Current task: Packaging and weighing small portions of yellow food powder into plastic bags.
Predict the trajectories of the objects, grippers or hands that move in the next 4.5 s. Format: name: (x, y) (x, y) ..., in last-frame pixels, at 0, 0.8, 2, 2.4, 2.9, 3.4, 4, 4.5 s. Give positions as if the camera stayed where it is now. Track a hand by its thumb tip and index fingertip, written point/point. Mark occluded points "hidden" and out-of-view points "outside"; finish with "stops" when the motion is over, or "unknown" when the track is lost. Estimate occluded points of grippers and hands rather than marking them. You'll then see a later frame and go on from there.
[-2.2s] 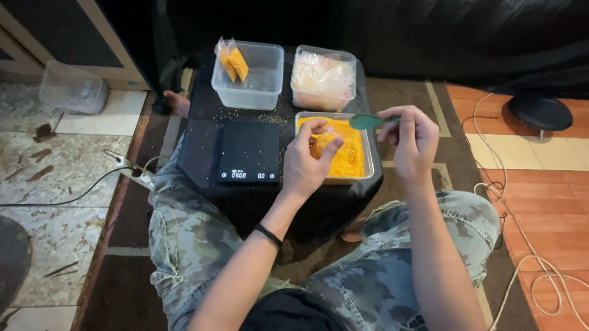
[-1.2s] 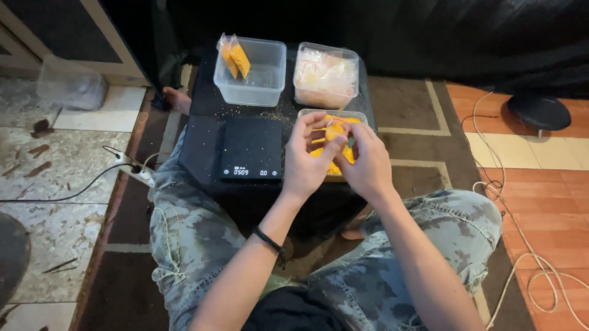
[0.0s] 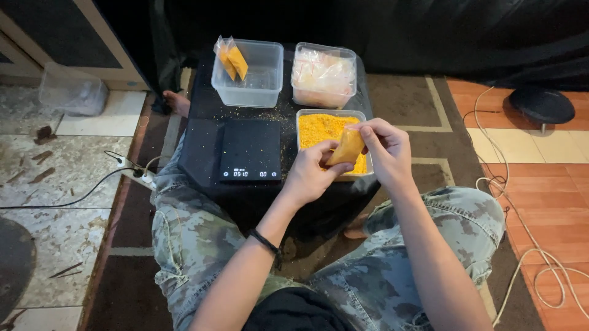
small zip bag of yellow powder: (347, 147) (343, 153) (274, 53) (275, 51) hidden hidden hidden (274, 58)
small clear zip bag: hidden hidden hidden hidden hidden (319, 45) (332, 23) (321, 64)
left hand: (353, 166)/(348, 147) (347, 139)/(343, 135) (283, 55)/(275, 57) (286, 45)/(273, 48) (306, 55)/(306, 49) (321, 42)/(313, 45) (331, 14)/(323, 16) (327, 55)/(322, 43)
right hand: (362, 125)/(353, 129) (349, 131)/(344, 134) (361, 57)/(360, 47) (348, 54)/(340, 47) (341, 53)/(339, 54) (331, 60)/(318, 51) (352, 24)/(333, 36) (329, 73)/(329, 71)

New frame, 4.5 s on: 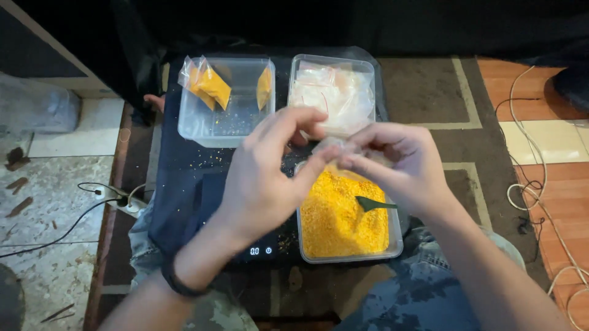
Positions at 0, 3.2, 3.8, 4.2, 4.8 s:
small clear zip bag: (328, 154) (322, 242) (299, 239) (323, 229) (316, 233)
left hand: (337, 151)/(328, 127) (317, 245)/(305, 192) (322, 262)/(318, 190) (322, 248)/(334, 211) (332, 252)/(335, 208)
right hand: (340, 161)/(339, 156) outside (339, 258)/(333, 251) (355, 247)/(361, 245) (390, 224)/(390, 211)

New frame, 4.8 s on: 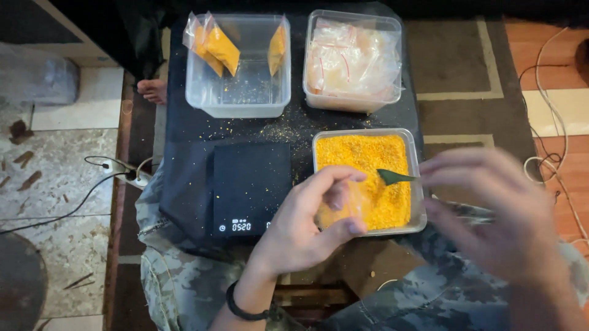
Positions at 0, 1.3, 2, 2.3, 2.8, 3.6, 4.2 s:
green plastic spoon: (401, 177) (388, 169) (391, 167) (389, 168) (387, 170) (419, 157) (422, 165)
small clear zip bag: (343, 206) (349, 209) (344, 215) (349, 213) (348, 210) (345, 198) (361, 196)
left hand: (364, 226)/(363, 179) (377, 233)/(366, 182) (366, 243)/(360, 185) (372, 241)/(365, 184) (377, 232)/(366, 183) (374, 211)/(357, 170) (387, 209)/(365, 169)
right hand: (424, 196)/(425, 182) (404, 164)/(380, 165) (399, 164)/(382, 166) (396, 166)/(378, 167) (400, 163)/(378, 166) (456, 143)/(422, 150) (468, 162)/(433, 159)

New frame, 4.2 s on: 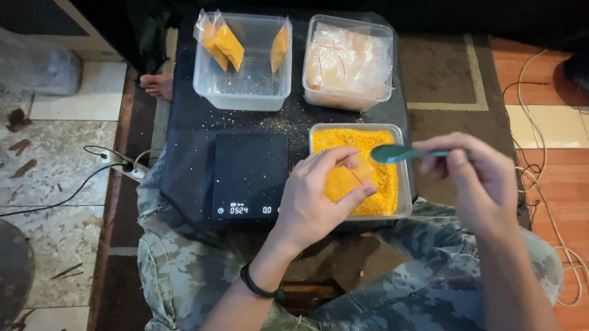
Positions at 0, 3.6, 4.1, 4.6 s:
green plastic spoon: (405, 154) (383, 195) stops
small clear zip bag: (351, 178) (312, 180) (310, 174) (321, 179)
right hand: (443, 150)/(414, 148) (307, 189)/(305, 194) (305, 185)/(303, 190) (312, 190)/(308, 192)

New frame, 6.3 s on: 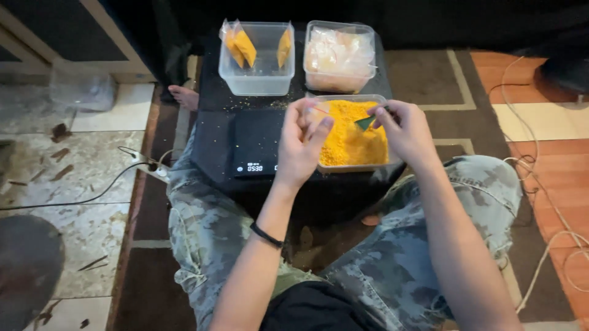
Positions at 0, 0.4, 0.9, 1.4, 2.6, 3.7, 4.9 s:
green plastic spoon: (368, 120) (352, 116) (368, 109) (366, 107) (363, 109) (345, 119) (351, 124)
small clear zip bag: (317, 120) (311, 116) (319, 122) (326, 130) (320, 130) (311, 129) (312, 131)
left hand: (331, 120)/(318, 104) (324, 116)/(319, 100) (330, 120)/(331, 110) (341, 132)/(332, 119) (332, 135)/(323, 114) (325, 128)/(314, 106) (329, 130)/(319, 110)
right hand: (378, 109)/(369, 112) (371, 109)/(355, 107) (392, 99)/(374, 97) (396, 98)/(376, 95) (392, 101)/(372, 97) (367, 112)/(350, 111) (373, 116)/(355, 115)

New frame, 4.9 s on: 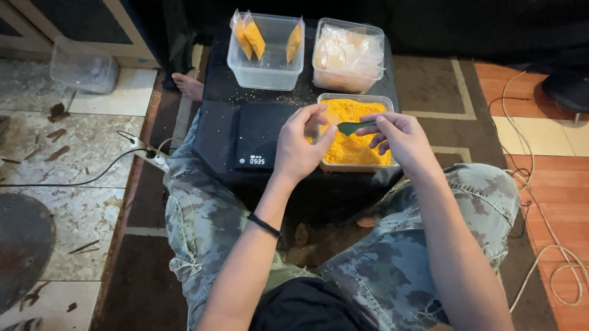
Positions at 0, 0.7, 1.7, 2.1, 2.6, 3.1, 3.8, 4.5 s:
green plastic spoon: (358, 126) (358, 116) (378, 111) (374, 113) (368, 121) (363, 111) (372, 116) (365, 121)
right hand: (381, 119)/(363, 117) (392, 110)/(370, 105) (407, 104)/(386, 101) (403, 106)/(383, 103) (392, 113)/(373, 112) (397, 106)/(374, 100) (399, 109)/(377, 107) (392, 114)/(373, 110)

